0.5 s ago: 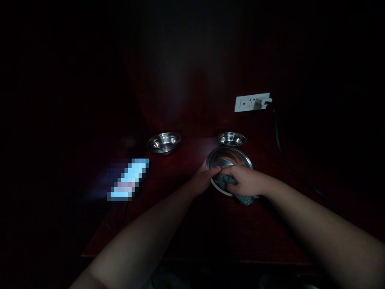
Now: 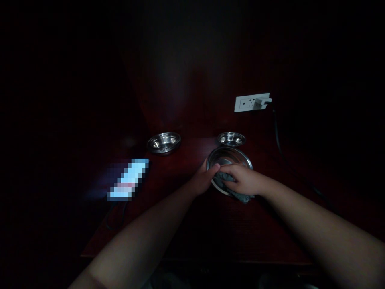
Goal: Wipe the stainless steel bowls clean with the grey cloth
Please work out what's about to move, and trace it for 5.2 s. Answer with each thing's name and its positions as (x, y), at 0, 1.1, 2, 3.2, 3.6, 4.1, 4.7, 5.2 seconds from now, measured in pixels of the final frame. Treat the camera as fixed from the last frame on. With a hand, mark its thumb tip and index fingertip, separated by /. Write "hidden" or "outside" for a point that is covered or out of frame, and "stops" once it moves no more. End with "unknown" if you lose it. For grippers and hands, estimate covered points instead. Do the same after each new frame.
grey cloth: (230, 183) (232, 153) (223, 175) stops
left hand: (221, 164)/(222, 156) (218, 159)/(221, 154) (215, 158)/(221, 157) (217, 158)/(222, 156) (217, 159)/(223, 155) (219, 160)/(222, 156) (219, 162)/(221, 157) (216, 162)/(219, 157)
right hand: (225, 181)/(217, 182) (236, 159)/(227, 150) (220, 180)/(223, 182) (220, 180)/(219, 181) (219, 181)/(219, 181) (219, 181)/(218, 181) (219, 182)/(218, 181) (222, 185)/(224, 185)

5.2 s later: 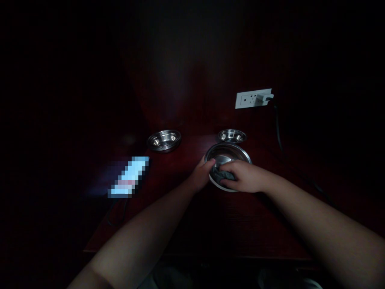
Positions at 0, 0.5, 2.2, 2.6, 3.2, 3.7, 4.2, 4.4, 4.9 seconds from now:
right hand: (222, 182)/(224, 182) (221, 180)/(220, 179) (225, 179)/(221, 179) (223, 178)/(220, 179) (228, 181)/(224, 181) (224, 178)/(217, 176) (223, 177)/(218, 177) (225, 179)/(219, 178) (227, 178)/(222, 178)

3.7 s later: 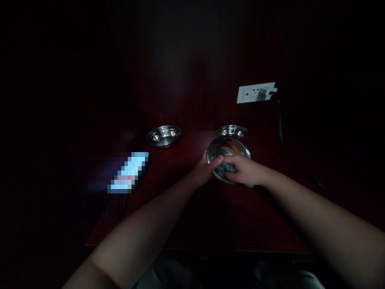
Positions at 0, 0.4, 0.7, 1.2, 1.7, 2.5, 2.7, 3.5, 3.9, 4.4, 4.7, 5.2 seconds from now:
stainless steel bowl: (229, 160) (229, 160) (229, 160) (229, 160) (228, 160) (229, 159) (229, 160) (224, 156) (223, 155) (224, 156) (224, 156) (219, 152)
grey cloth: (227, 169) (228, 169) (226, 169) (225, 170) (226, 169) (227, 169) (226, 169) (225, 161) (223, 166) (224, 165) (225, 166) (223, 161)
left hand: (224, 157)/(219, 149) (224, 156)/(220, 148) (223, 155)/(220, 147) (223, 155)/(220, 147) (223, 153)/(220, 149) (221, 154)/(219, 148) (221, 153)/(220, 148) (215, 150)/(214, 148) (213, 148)/(212, 147) (213, 148)/(213, 148) (217, 153)/(213, 148) (215, 158)/(209, 145)
right hand: (225, 174)/(219, 172) (224, 173)/(220, 172) (227, 174)/(220, 174) (228, 174)/(223, 174) (226, 174)/(222, 174) (226, 173)/(221, 173) (229, 173)/(223, 173) (230, 169)/(225, 166) (225, 171)/(223, 172) (224, 172)/(220, 174) (225, 173)/(221, 174) (228, 170)/(218, 158)

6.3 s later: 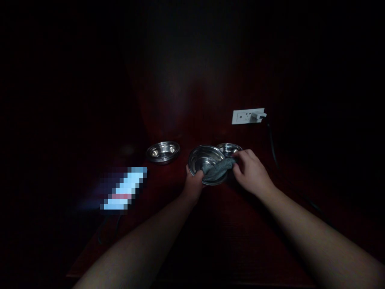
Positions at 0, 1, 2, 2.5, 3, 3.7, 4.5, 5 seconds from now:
stainless steel bowl: (208, 165) (210, 166) (217, 171) (218, 172) (223, 177) stops
grey cloth: (219, 168) (218, 174) (217, 188) (216, 186) (220, 177) (220, 174) (218, 184) (215, 183)
left hand: (206, 172)/(196, 160) (205, 166)/(198, 159) (208, 167)/(205, 161) (206, 165)/(207, 163) (213, 168)/(215, 165) (214, 169)/(215, 164) (206, 166)/(210, 165) (208, 166)/(211, 165)
right hand: (234, 164)/(231, 157) (229, 186)/(217, 181) (228, 196)/(215, 191) (221, 195)/(206, 189) (222, 188)/(208, 179) (226, 182)/(220, 174) (224, 192)/(226, 197) (222, 191)/(212, 189)

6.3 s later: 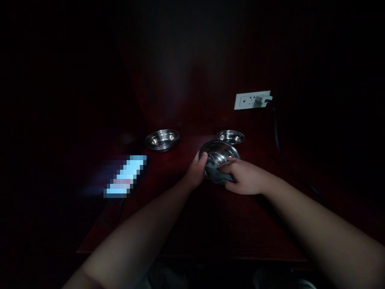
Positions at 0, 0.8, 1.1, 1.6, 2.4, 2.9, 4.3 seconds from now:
grey cloth: (217, 172) (218, 171) (217, 170) (218, 172) (217, 176) (219, 183) (218, 175)
right hand: (226, 182)/(226, 184) (226, 180)/(222, 180) (230, 179)/(220, 178) (222, 185)/(222, 183) (218, 178)/(222, 185) (219, 189)/(214, 179) (220, 179)/(217, 182)

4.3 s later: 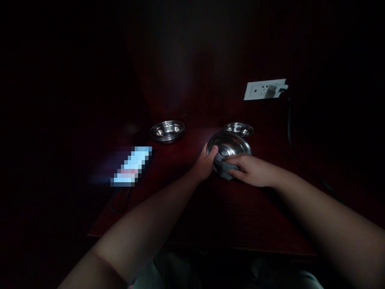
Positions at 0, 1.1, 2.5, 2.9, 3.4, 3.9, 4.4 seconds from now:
left hand: (217, 145)/(218, 142) (218, 146)/(220, 148) (225, 148)/(223, 145) stops

